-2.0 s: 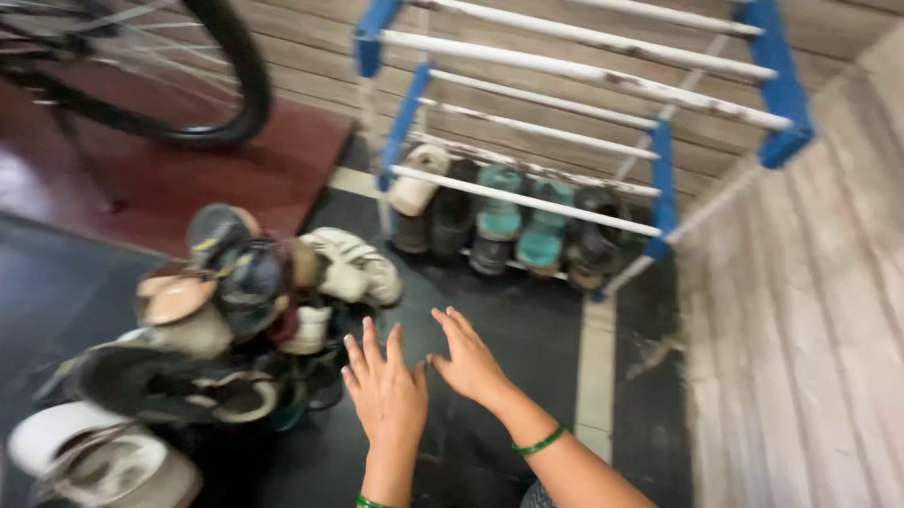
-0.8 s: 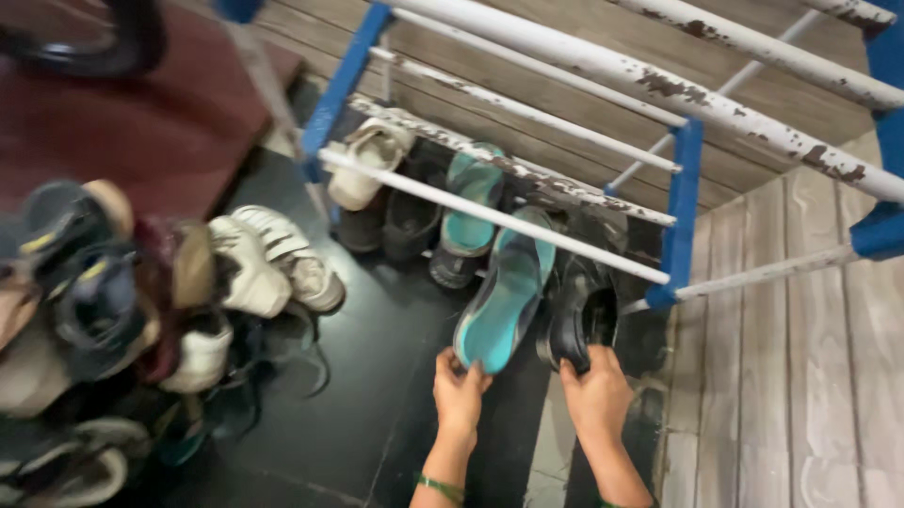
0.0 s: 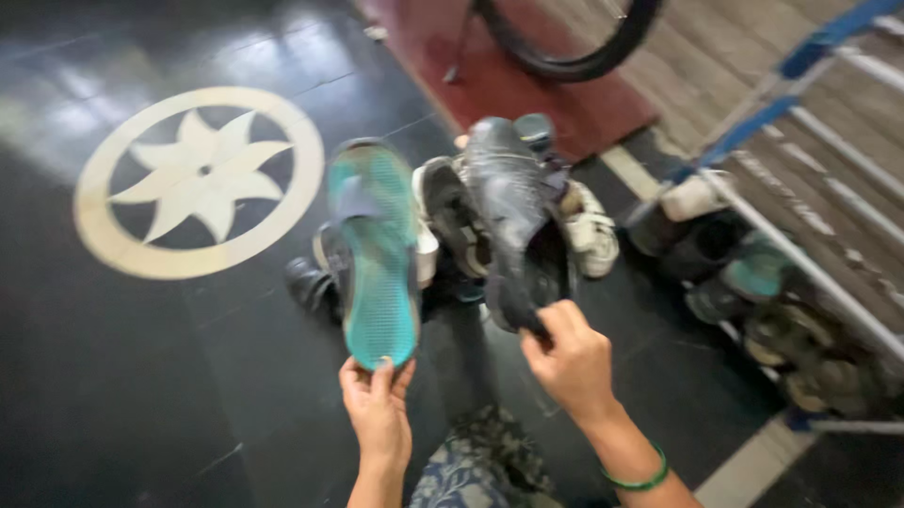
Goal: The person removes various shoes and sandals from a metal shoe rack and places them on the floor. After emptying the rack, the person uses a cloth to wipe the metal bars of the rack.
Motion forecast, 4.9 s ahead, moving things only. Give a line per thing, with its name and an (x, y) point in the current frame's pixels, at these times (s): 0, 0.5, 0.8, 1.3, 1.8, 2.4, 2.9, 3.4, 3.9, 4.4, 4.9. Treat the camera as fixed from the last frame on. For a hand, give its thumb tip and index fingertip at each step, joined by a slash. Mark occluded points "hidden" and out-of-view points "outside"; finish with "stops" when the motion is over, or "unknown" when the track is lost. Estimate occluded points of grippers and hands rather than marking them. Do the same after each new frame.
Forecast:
teal flip-flop: (376, 254) (235, 401) (216, 394) stops
black leather shoe: (514, 226) (273, 362) (284, 354) (304, 343) stops
black leather shoe: (702, 247) (702, 247) (702, 247) (702, 247) (702, 247) (710, 237) (681, 267) (570, 255) (192, 335) (266, 368) (266, 368)
teal flip-flop: (756, 271) (756, 271) (756, 271) (756, 271) (756, 271) (758, 258) (745, 292) (645, 243) (270, 301) (330, 313) (330, 313)
left hand: (385, 364)/(371, 353) (294, 444)/(291, 440) (325, 435)/(319, 435) (452, 376)/(432, 350) (676, 308)/(674, 277) (689, 266)/(691, 261) (640, 330)/(646, 318) (553, 353)/(554, 340) (254, 409)/(237, 405) (335, 410)/(313, 385) (585, 354)/(585, 318)
right hand: (526, 330)/(538, 323) (328, 406)/(321, 397) (357, 413)/(328, 386) (483, 358)/(481, 320) (713, 302)/(716, 306) (740, 293)/(737, 304) (743, 351)/(742, 349) (647, 346)/(648, 314) (332, 352)/(342, 338) (374, 395)/(380, 366) (590, 340)/(600, 314)

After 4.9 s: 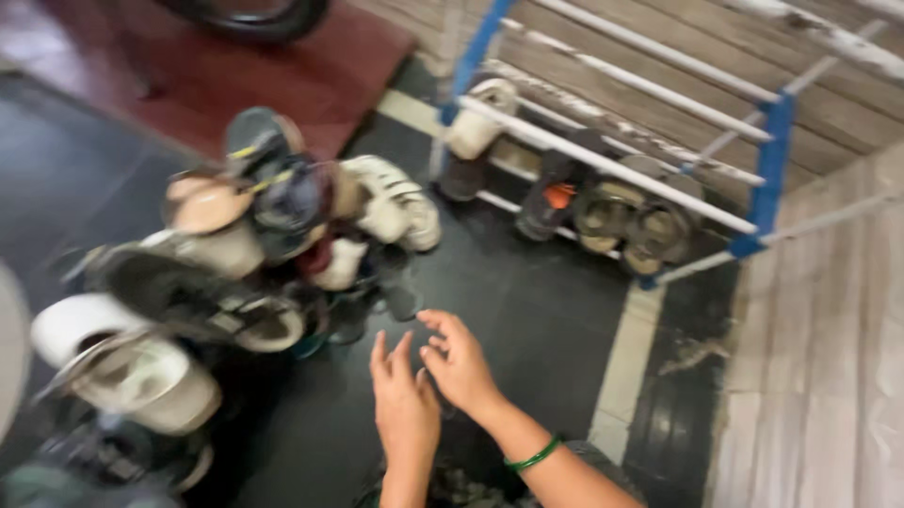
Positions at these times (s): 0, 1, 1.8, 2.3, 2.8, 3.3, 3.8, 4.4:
grey sneaker with orange insole: (557, 190) (576, 163) (468, 266) (149, 422) outside outside outside outside
pair of olive strap sandals: (636, 219) (637, 222) (584, 274) (379, 278) outside outside outside outside
left hand: (423, 373)/(405, 334) (549, 216)/(551, 205) (454, 366)/(445, 358) outside outside outside outside (270, 470)/(204, 443)
right hand: (426, 348)/(423, 313) (614, 241)/(624, 227) (601, 295)/(619, 293) (372, 360)/(404, 350) outside outside outside (320, 415)/(285, 381)

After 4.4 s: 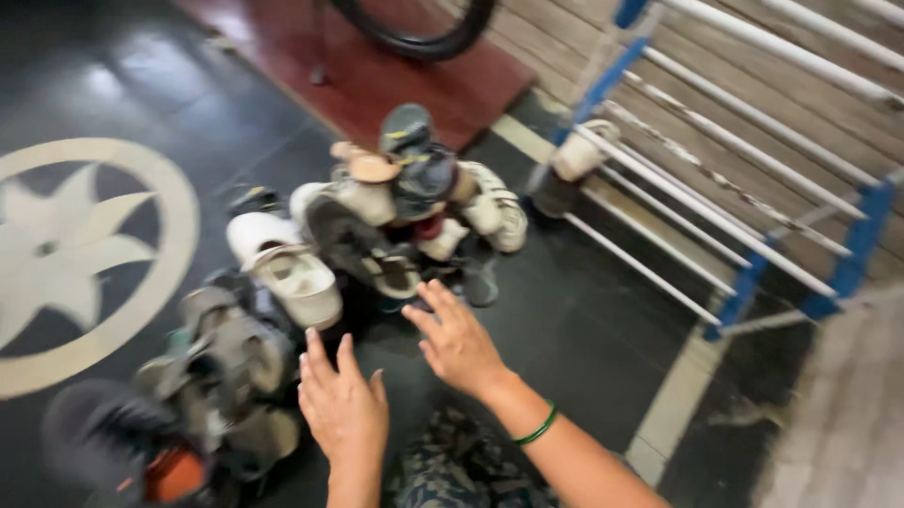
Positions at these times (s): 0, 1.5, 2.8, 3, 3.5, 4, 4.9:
grey sneaker with orange insole: (555, 195) (564, 162) (106, 404) (105, 430) (63, 448) (144, 446) hidden
white strap shoe: (583, 150) (635, 213) (197, 319) (195, 369) (158, 380) (214, 371) hidden
left hand: (379, 375)/(343, 337) (557, 193)/(556, 182) (200, 472)/(166, 474) (194, 465)/(163, 447) (219, 454)/(159, 432) (382, 380)/(333, 325) (715, 335)/(737, 274)
right hand: (424, 344)/(409, 308) (624, 254)/(633, 253) (277, 376)/(266, 349) (274, 408)/(239, 377) (245, 433)/(207, 378) (382, 360)/(364, 291) (745, 317)/(760, 266)

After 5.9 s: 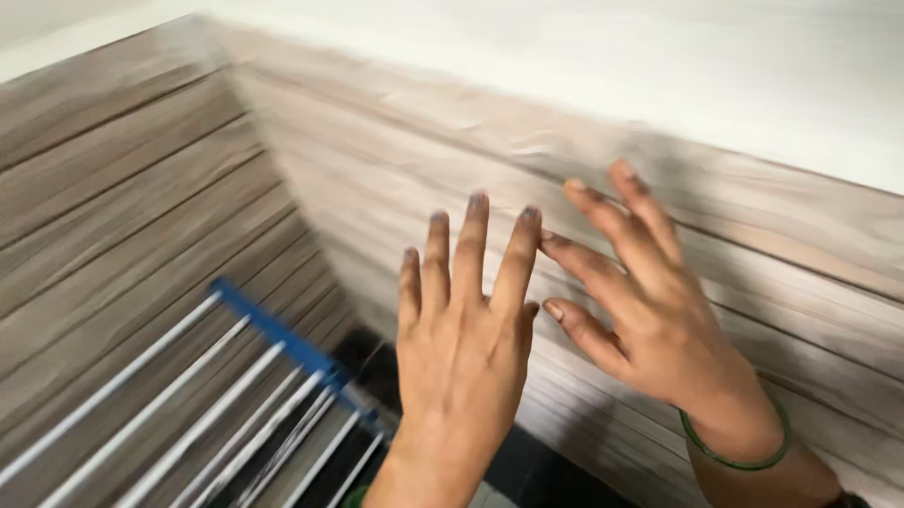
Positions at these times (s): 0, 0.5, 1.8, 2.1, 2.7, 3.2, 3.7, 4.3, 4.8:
grey striped cloth: hidden outside (486, 341) (388, 456) outside outside outside outside outside
left hand: (530, 304)/(524, 210) outside (459, 371)/(434, 302) (280, 414)/(284, 390) outside outside outside outside outside
right hand: (548, 307)/(549, 245) outside (538, 290)/(537, 281) (404, 338)/(395, 335) outside outside outside outside outside/(160, 503)

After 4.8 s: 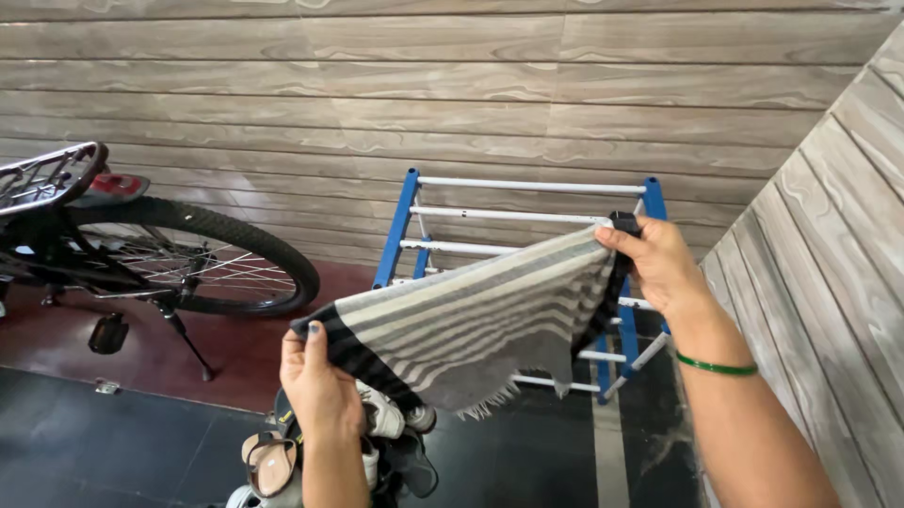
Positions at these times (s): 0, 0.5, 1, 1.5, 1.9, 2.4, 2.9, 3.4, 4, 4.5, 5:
grey striped cloth: (473, 325) (445, 288) (511, 327) (534, 300) (482, 352) (518, 333) (535, 310) (597, 294) (725, 309) (703, 306) (682, 253)
left hand: (315, 327)/(313, 323) (249, 303)/(249, 299) (510, 247)/(494, 223) (463, 294)/(473, 296) (418, 334)/(459, 318) (481, 353)/(442, 308) (486, 291)/(476, 279) (626, 343)/(623, 318) (715, 321)/(718, 300) (682, 318)/(660, 261) (679, 319)/(653, 257)
right hand: (598, 232)/(597, 230) (623, 229)/(617, 211) (525, 276)/(518, 269) (604, 261)/(613, 199) (577, 309)/(553, 247) (572, 315)/(558, 268) (594, 309)/(595, 292) (638, 284)/(618, 279) (724, 330)/(728, 320) (719, 335)/(695, 309) (701, 279)/(676, 256)

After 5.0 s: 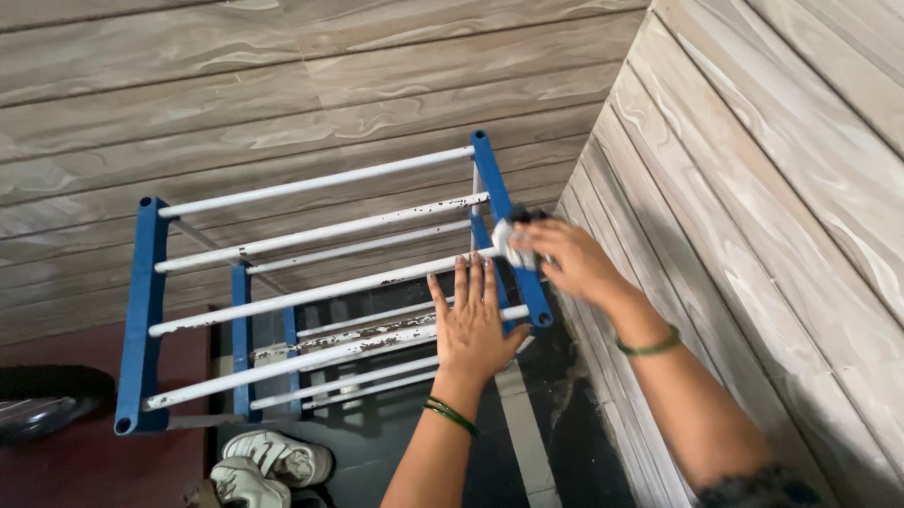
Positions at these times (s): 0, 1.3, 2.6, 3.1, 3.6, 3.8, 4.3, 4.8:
grey striped cloth: (518, 237) (542, 296) (542, 313) (452, 335) (245, 378) (365, 358) (398, 342) (221, 361)
left hand: (528, 329)/(484, 259) (528, 329)/(488, 264) (518, 317)/(496, 259) (266, 432)/(229, 383) (216, 428)/(188, 389) (220, 430)/(190, 387) (227, 434)/(195, 389) (196, 422)/(168, 378)
right hand: (545, 264)/(512, 243) (573, 318)/(534, 302) (562, 358)/(533, 321) (462, 373)/(437, 336) (256, 414)/(224, 397) (384, 391)/(348, 369) (409, 376)/(384, 351) (237, 398)/(204, 380)

